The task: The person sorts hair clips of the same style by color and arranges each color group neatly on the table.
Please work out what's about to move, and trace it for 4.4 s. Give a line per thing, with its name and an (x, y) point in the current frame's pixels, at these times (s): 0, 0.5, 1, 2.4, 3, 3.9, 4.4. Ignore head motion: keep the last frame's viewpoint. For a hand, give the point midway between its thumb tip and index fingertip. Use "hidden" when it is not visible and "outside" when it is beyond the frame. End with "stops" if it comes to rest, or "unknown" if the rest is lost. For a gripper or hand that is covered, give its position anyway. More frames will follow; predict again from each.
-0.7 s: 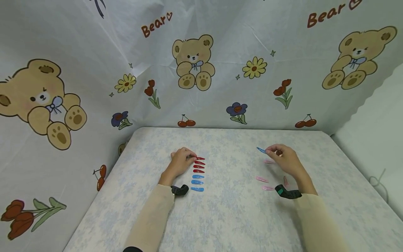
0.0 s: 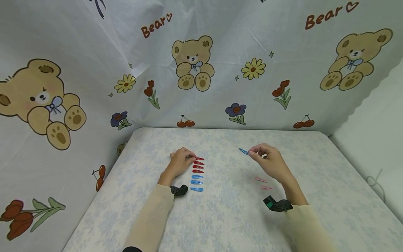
blue hair clip: (244, 152) (228, 161) (216, 171) (196, 196) stops
left hand: (199, 159) (199, 159) (199, 159) (199, 159) (199, 159) (201, 153) (215, 150)
right hand: (252, 154) (237, 164) (223, 173) (202, 197) (203, 197) (208, 190) (231, 173)

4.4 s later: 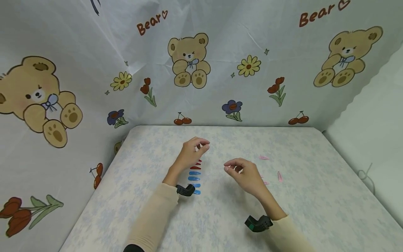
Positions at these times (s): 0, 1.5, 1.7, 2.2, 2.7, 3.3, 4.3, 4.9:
pink hair clip: (257, 176) (257, 176) (257, 176) (257, 176) (258, 176) (257, 176) (252, 156) (228, 157)
pink hair clip: (266, 183) (266, 183) (266, 183) (262, 184) (262, 184) (260, 183) (253, 180) (242, 179)
left hand: (212, 146) (262, 170) (259, 172) (259, 174) (260, 175) (260, 176) (251, 156) (225, 158)
right hand: (227, 169) (273, 175) (269, 181) (267, 184) (266, 184) (266, 185) (260, 182) (248, 180)

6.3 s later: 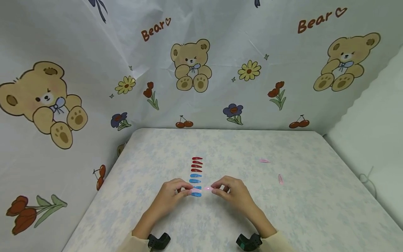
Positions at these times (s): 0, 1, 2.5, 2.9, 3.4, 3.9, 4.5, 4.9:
pink hair clip: (196, 190) (195, 201) stops
pink hair clip: (209, 188) (196, 204) (192, 208) stops
left hand: (195, 191) (194, 203) (192, 195) (193, 199) (194, 201) (195, 202) stops
right hand: (215, 191) (202, 205) (198, 210) (198, 210) (199, 209) (213, 193) (254, 173) (276, 171)

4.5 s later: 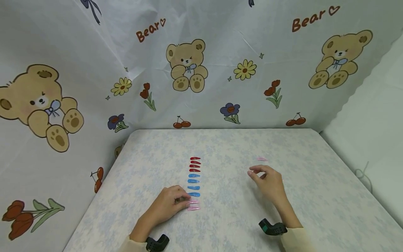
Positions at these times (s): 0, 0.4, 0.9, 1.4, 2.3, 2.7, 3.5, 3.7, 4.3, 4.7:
right hand: (252, 171) (273, 169) (284, 174) (284, 179) (284, 181) (285, 181) (284, 181) stops

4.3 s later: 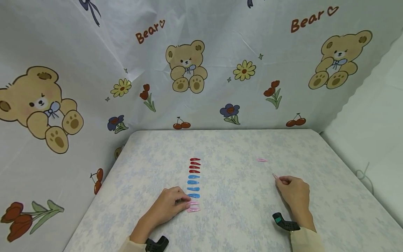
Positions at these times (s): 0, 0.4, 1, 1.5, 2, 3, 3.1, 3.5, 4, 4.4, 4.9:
pink hair clip: (276, 177) (275, 175) (266, 164) (248, 163) (226, 170) (191, 205) (192, 207) (192, 214) stops
right hand: (282, 181) (283, 179) (271, 166) (254, 167) (232, 175) (197, 209) (197, 211) (198, 217) stops

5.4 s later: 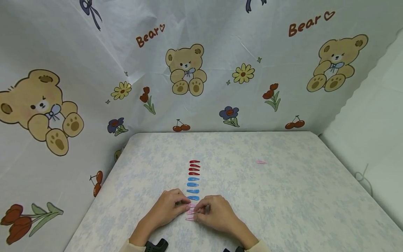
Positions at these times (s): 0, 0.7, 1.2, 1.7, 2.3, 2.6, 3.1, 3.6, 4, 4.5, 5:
right hand: (197, 215) (227, 172) (255, 153) (268, 153) (269, 158) (268, 160) stops

